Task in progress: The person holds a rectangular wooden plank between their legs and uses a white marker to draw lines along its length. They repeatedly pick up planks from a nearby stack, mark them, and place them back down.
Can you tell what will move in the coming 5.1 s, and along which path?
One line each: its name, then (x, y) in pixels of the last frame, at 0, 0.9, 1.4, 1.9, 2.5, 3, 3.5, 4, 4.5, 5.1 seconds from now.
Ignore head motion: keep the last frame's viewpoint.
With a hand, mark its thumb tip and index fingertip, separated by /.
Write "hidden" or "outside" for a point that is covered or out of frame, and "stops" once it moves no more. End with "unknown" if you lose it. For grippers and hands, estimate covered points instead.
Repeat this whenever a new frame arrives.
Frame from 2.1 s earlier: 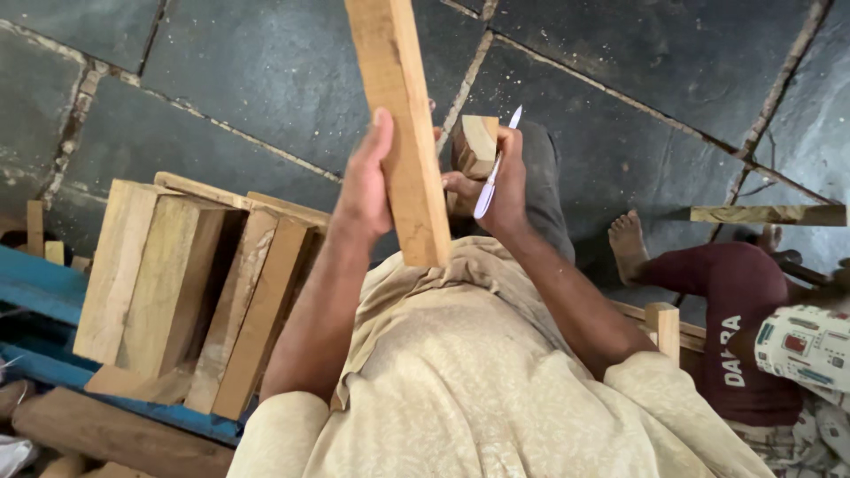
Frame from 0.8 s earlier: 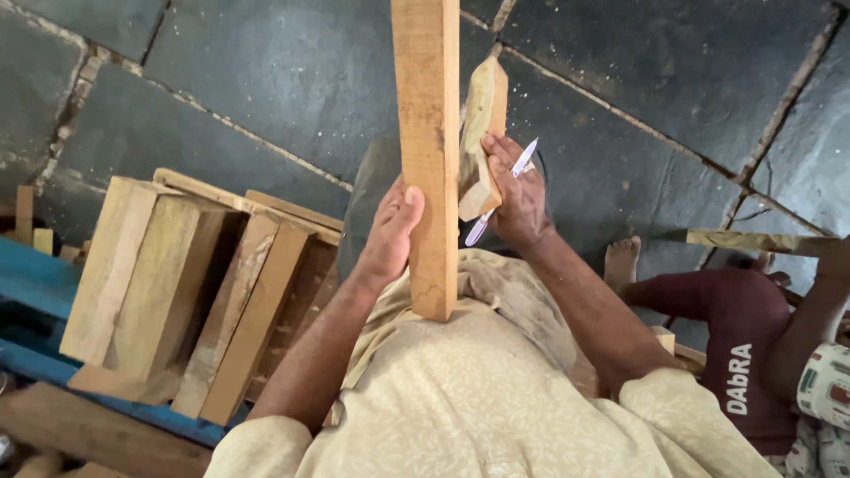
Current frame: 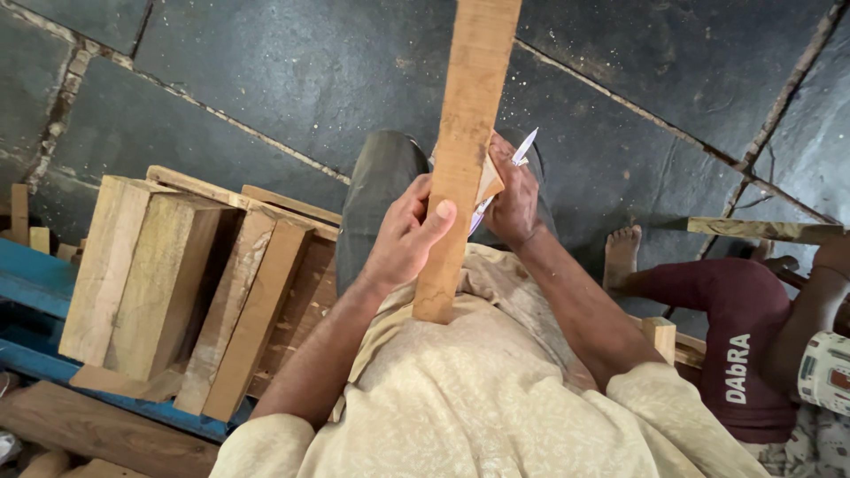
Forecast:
long orange-brown wooden plank: (465, 143) (466, 137) (467, 141) (436, 148) (440, 150) (448, 149) (455, 152) (456, 158) stops
pale wooden plank: (489, 179) (496, 170) (496, 174) (468, 172) (468, 178) (477, 185) stops
white marker: (502, 183) (504, 181) (503, 184) (478, 186) (477, 191) (552, 203) (541, 194) stops
left hand: (447, 205)/(458, 181) (454, 202)/(461, 185) (456, 198)/(463, 181) (430, 186)/(442, 182) (433, 182)/(444, 185) (441, 182)/(450, 185) (449, 182)/(455, 186) stops
right hand: (468, 175)/(494, 147) (470, 175)/(496, 147) (469, 176)/(494, 146) (452, 186)/(469, 145) (447, 204)/(467, 154) (519, 188)/(510, 165) (500, 177)/(498, 166) stops

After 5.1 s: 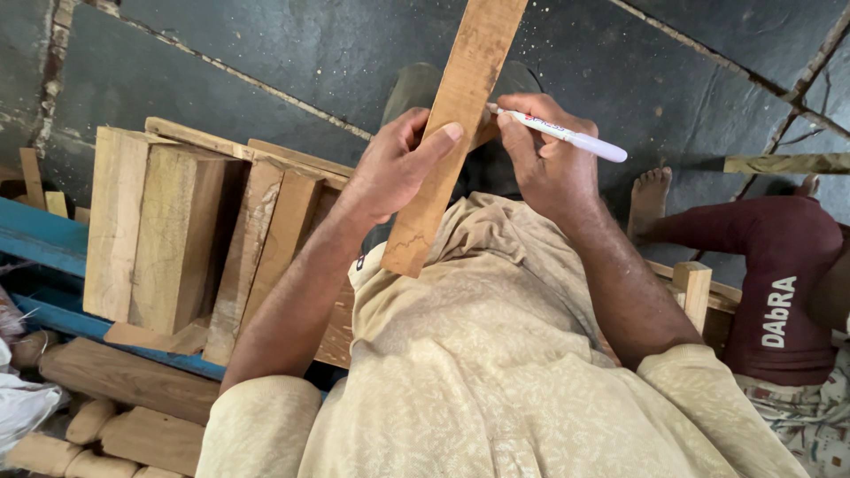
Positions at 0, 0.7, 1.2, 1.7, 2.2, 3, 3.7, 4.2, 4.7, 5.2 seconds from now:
long orange-brown wooden plank: (460, 104) (458, 92) (459, 91) (457, 101) (460, 102) (439, 83) (401, 93) (427, 86) stops
pale wooden plank: (486, 129) (486, 129) (486, 129) (486, 129) (486, 129) (486, 129) (453, 86) (468, 85) (470, 94) (478, 90)
white marker: (558, 133) (559, 132) (552, 133) (553, 133) (545, 154) (531, 104) (494, 119) (496, 115) (495, 114) (501, 116)
left hand: (455, 131)/(459, 131) (452, 130)/(457, 129) (451, 129)/(457, 129) (455, 128)/(459, 129) (456, 128)/(460, 129) (431, 124)/(443, 126) (401, 137)/(421, 122) (429, 125)/(439, 110) (427, 113)/(442, 104) (434, 119)/(446, 109)
right hand: (505, 116)/(504, 104) (508, 114)/(505, 103) (502, 116)/(502, 103) (501, 116)/(502, 103) (491, 135)/(491, 127) (491, 131)/(483, 68) (475, 126)/(483, 84) (462, 122)/(489, 79) stops

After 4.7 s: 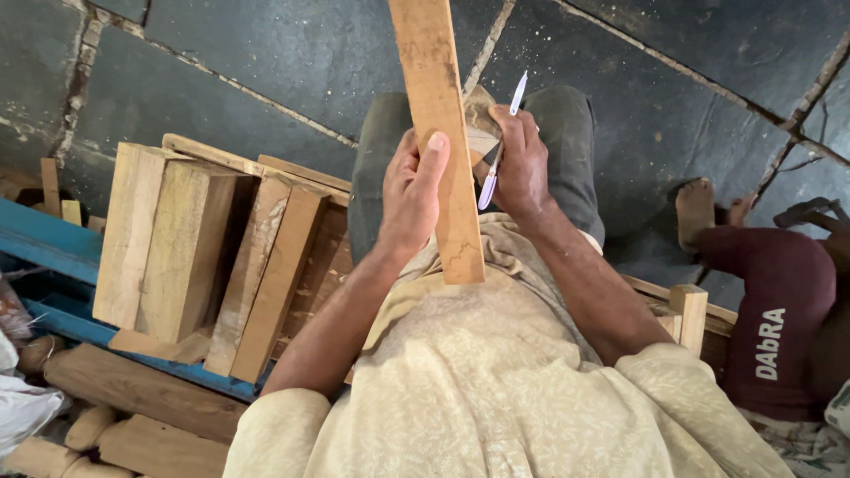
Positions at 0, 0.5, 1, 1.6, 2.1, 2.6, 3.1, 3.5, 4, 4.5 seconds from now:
long orange-brown wooden plank: (437, 113) (442, 111) (504, 91) (515, 81) (480, 97) (512, 87) (532, 96) (529, 97) (529, 102) (488, 111)
pale wooden plank: (479, 126) (487, 123) (551, 153) (568, 142) (601, 36) (600, 87) (578, 153) (576, 148) (575, 149) (530, 141)
white marker: (502, 141) (508, 143) (569, 138) (578, 133) (585, 135) (585, 137) (574, 146) (565, 153) (563, 157) (530, 154)
left hand: (438, 139)/(452, 131) (444, 146)/(455, 135) (500, 205)/(496, 151) (508, 201)/(500, 144) (499, 224)/(498, 177) (510, 213)/(506, 161) (518, 184)/(511, 135) (520, 179)/(512, 136) (523, 177)/(514, 136) (488, 158)/(483, 131)
right hand: (468, 149)/(495, 109) (472, 150)/(502, 110) (506, 144)/(553, 114) (511, 141)/(562, 110) (527, 143)/(570, 114) (521, 142)/(573, 113) (520, 145)/(567, 116) (521, 149)/(565, 117) (521, 151)/(562, 120) (492, 154)/(529, 119)

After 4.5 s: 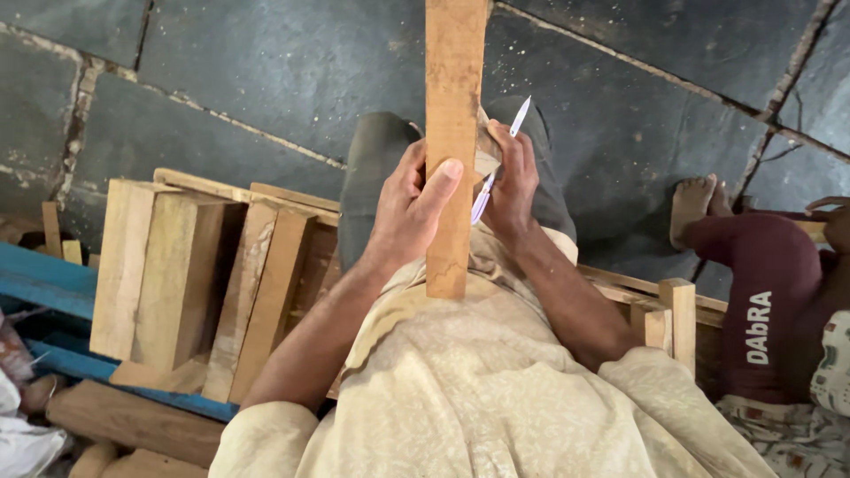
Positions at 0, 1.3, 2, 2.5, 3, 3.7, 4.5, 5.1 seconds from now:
long orange-brown wooden plank: (452, 122) (437, 134) (444, 135) (446, 140) (444, 142) (418, 133) (279, 134) (283, 85)
pale wooden plank: (486, 146) (463, 165) (468, 169) (461, 163) (461, 163) (461, 163) (614, 47) (663, 121)
white marker: (501, 159) (484, 174) (487, 181) (526, 215) (518, 212) (539, 162) (721, 70) (781, 86)
left hand: (454, 166)/(451, 141) (436, 165)/(436, 149) (441, 172)/(437, 151) (444, 170)/(440, 151) (443, 169)/(441, 151) (409, 164)/(413, 148) (289, 172)/(306, 165) (300, 148)/(315, 136)
right hand: (466, 162)/(496, 127) (456, 188)/(474, 146) (462, 194)/(478, 152) (492, 191)/(489, 172) (476, 188)/(475, 177) (507, 142)/(505, 126) (708, 21)/(694, 3) (758, 48)/(732, 47)

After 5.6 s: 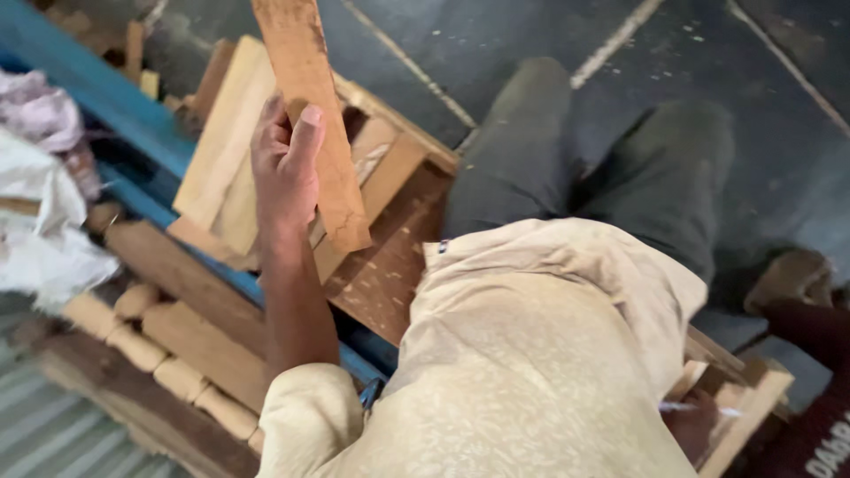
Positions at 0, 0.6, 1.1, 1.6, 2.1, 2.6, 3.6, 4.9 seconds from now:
long orange-brown wooden plank: (308, 96) (138, 218) (110, 247) (86, 253) (103, 191) (389, 45) (600, 97) (607, 105)
pale wooden plank: (684, 384) hidden hidden hidden hidden hidden hidden (747, 386)
brown wooden plank with dark end: (372, 199) (314, 207) (308, 234) (282, 229) (344, 194) (702, 116) (611, 140) (625, 146)
white marker: (697, 409) (381, 134) (379, 155) (369, 168) (443, 148) (721, 147) (617, 162) (695, 158)
left hand: (312, 112)/(315, 95) (165, 245)/(165, 228) (140, 277)/(143, 258) (122, 283)/(131, 259) (127, 237)/(142, 200) (397, 145)/(405, 100) (593, 124)/(592, 116) (603, 128)/(596, 125)
right hand: (696, 346)/(727, 343) (371, 158)/(375, 117) (387, 170)/(371, 151) (347, 245)/(309, 150) (377, 200)/(387, 114) (621, 127)/(719, 87) (573, 155)/(626, 128) (657, 134)/(656, 129)

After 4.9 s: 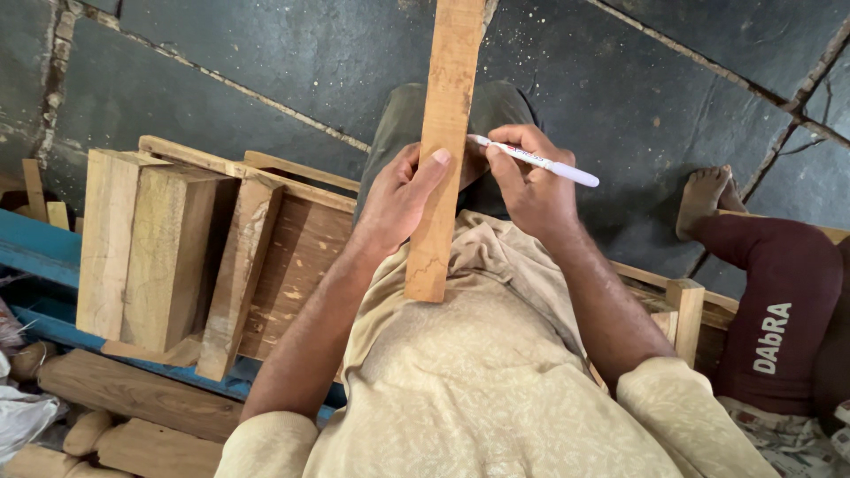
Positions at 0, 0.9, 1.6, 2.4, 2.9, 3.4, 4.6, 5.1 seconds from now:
long orange-brown wooden plank: (445, 130) (446, 140) (447, 126) (425, 123) (388, 124) (423, 120) (427, 130) (428, 139)
brown wooden plank with dark end: (473, 162) (473, 162) (473, 162) (462, 158) (458, 144) (463, 151) (465, 159) (465, 159)
white marker: (534, 159) (531, 156) (529, 134) (492, 144) (489, 157) (488, 167) (519, 145) (517, 141)
left hand: (442, 155)/(448, 147) (447, 152)/(451, 145) (447, 156)/(450, 151) (421, 151)/(431, 146) (386, 152)/(406, 153) (427, 155)/(439, 150) stops
right hand: (493, 147)/(494, 141) (487, 143)/(491, 135) (486, 152)/(484, 152) (478, 193)/(459, 121) (446, 178)/(482, 130) (465, 184)/(479, 140) (476, 140)/(475, 127) (474, 138)/(473, 125)

